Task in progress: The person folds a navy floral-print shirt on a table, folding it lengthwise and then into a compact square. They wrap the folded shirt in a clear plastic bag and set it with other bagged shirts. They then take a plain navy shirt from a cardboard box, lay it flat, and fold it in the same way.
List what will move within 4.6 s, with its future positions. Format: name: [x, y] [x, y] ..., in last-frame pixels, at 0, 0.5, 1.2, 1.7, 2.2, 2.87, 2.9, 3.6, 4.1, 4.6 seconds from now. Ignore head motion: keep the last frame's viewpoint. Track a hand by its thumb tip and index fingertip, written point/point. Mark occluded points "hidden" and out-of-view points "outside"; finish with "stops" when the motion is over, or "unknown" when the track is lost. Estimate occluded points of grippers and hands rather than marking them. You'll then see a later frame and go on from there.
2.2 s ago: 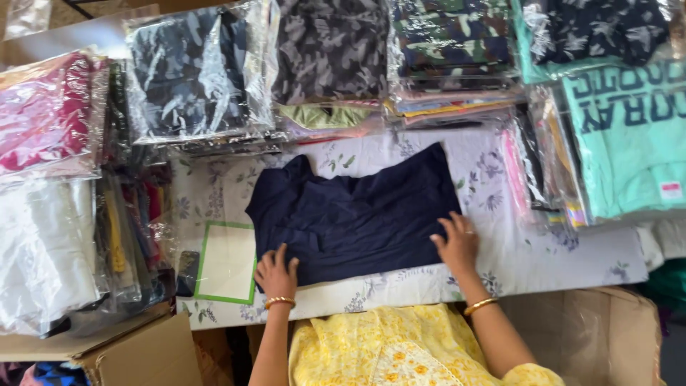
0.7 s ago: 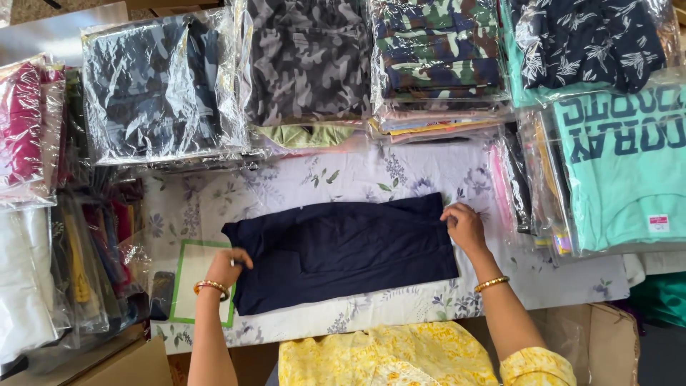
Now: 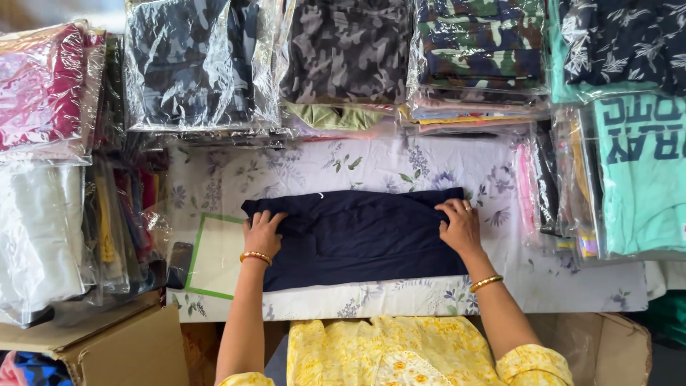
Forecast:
navy shirt with white lettering: [357, 238] [353, 238] [358, 221] [358, 220] [357, 220] [352, 219] [351, 217] [354, 222] [329, 230] [291, 241]
left hand: [279, 234]/[283, 214] [267, 238]/[264, 228] [252, 192]/[252, 184] [296, 228]/[295, 219] [302, 214]/[296, 207] [315, 212]/[304, 189] [315, 212]/[304, 189] [396, 233]/[395, 218] [349, 221]/[366, 209] [266, 232]/[294, 214]
right hand: [443, 218]/[439, 208] [451, 219]/[447, 209] [452, 179]/[454, 171] [394, 231]/[390, 220] [398, 213]/[402, 194] [416, 208]/[426, 182] [425, 205]/[437, 180] [452, 210]/[466, 207] [373, 238]/[376, 223] [285, 261]/[286, 228]

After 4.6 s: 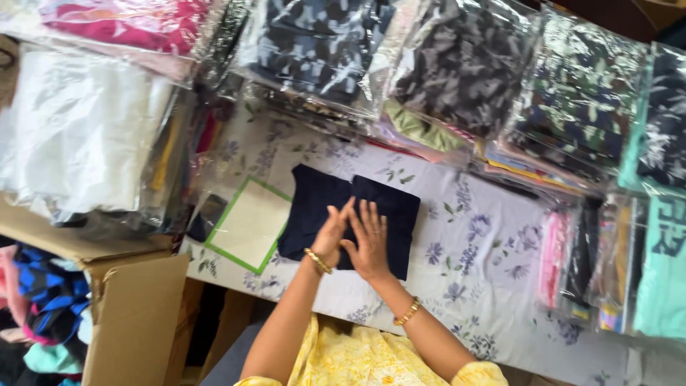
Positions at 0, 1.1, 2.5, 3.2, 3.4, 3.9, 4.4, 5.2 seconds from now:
navy shirt with white lettering: [349, 222] [314, 214] [389, 231] [388, 231] [389, 232] [391, 219] [391, 216] [392, 197]
left hand: [331, 206]/[354, 199] [269, 238]/[260, 221] [336, 266]/[351, 254] [366, 190]/[364, 165] [367, 192]/[368, 165] [366, 181]/[361, 156] [346, 274]/[354, 260] [349, 209]/[346, 200]
right hand: [340, 239]/[352, 208] [288, 169]/[284, 161] [426, 288]/[423, 279] [419, 194]/[431, 179] [416, 201]/[429, 179] [427, 192]/[437, 169] [418, 289]/[415, 278] [431, 226]/[437, 216]

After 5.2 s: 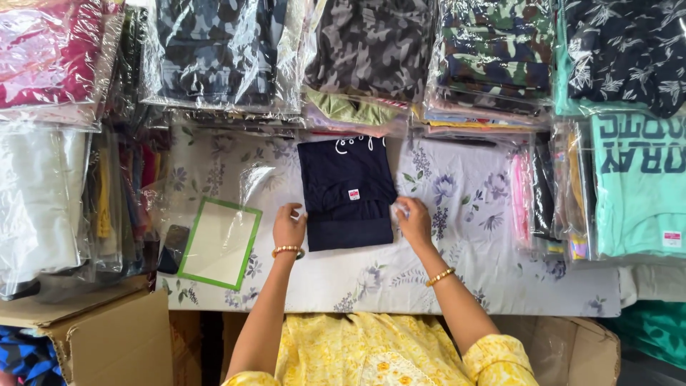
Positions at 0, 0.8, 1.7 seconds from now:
navy shirt with white lettering: [347, 193] [345, 198] [349, 207]
left hand: [308, 216]/[303, 208] [304, 218]/[298, 215] [302, 218]/[293, 196]

